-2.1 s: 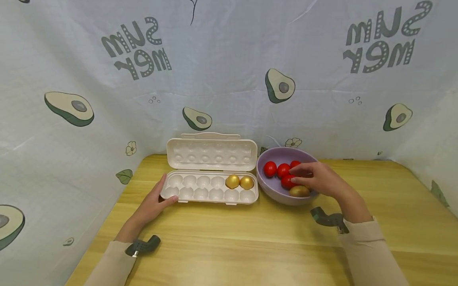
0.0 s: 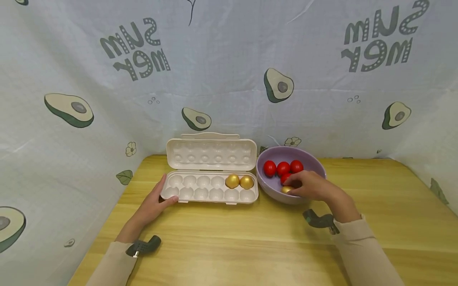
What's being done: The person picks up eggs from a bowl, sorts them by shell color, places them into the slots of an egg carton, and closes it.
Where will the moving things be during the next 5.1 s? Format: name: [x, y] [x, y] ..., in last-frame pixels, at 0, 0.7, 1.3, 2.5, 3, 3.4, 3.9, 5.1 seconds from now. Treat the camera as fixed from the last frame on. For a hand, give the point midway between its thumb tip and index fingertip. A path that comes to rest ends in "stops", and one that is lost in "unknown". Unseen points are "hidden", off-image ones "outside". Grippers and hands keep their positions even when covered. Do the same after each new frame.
golden egg: [288, 190] [287, 189] [287, 189] [280, 182] [278, 177] [275, 173] [272, 171] [253, 168]
right hand: [295, 193] [295, 193] [296, 192] [289, 183] [287, 177] [284, 174] [282, 170] [263, 167]

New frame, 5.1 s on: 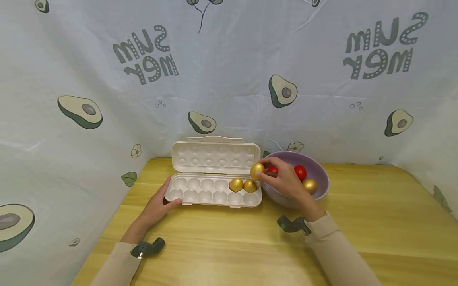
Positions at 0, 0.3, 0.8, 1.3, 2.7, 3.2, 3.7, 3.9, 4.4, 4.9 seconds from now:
golden egg: [257, 171] [252, 170] [242, 169] [237, 168] [227, 175] [225, 179] [224, 180] [224, 180] [222, 181] [221, 183]
right hand: [267, 170] [262, 169] [250, 167] [245, 166] [234, 175] [233, 178] [231, 180] stops

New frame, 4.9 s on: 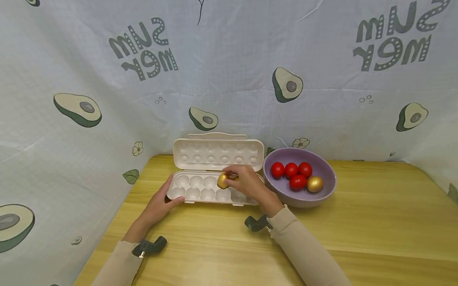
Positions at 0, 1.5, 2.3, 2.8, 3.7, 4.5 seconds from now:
right hand: [231, 178] [233, 174] [249, 167] [262, 167] [289, 173] [308, 174]

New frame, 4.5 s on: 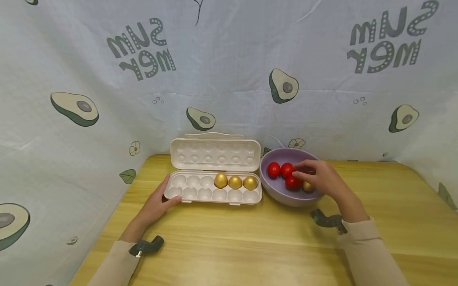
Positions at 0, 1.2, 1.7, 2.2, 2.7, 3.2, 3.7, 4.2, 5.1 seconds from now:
golden egg: [308, 185] [309, 185] [308, 185] [307, 188] [300, 192] [298, 193] [298, 194] [298, 192] [293, 186]
right hand: [304, 173] [314, 180] [313, 185] [311, 189] [308, 195] [304, 196] [306, 197] [306, 196] [303, 189]

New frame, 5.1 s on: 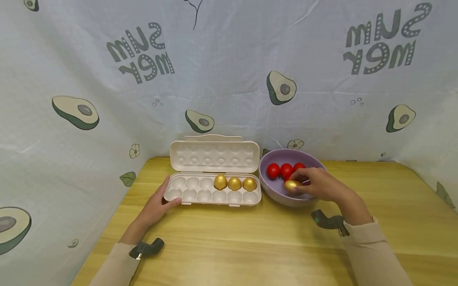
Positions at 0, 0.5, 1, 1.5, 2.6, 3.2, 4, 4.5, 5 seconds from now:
golden egg: [292, 186] [288, 183] [285, 179] [281, 175] [259, 169] [245, 171] [229, 171] [220, 170] [214, 171]
right hand: [301, 189] [297, 186] [294, 181] [289, 178] [267, 169] [252, 170] [238, 170] [229, 170] [222, 169]

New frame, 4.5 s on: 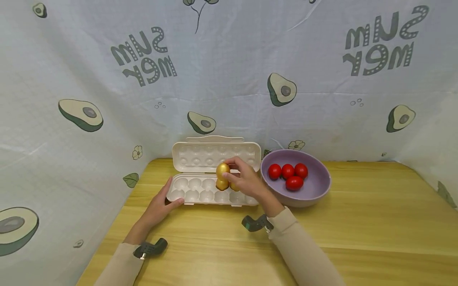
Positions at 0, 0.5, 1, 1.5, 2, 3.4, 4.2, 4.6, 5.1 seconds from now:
golden egg: [223, 171] [217, 171] [213, 172] [211, 173] [211, 175] [208, 184] stops
right hand: [231, 170] [224, 169] [219, 170] [217, 171] [217, 174] [222, 174] [228, 174] [241, 171] [257, 169]

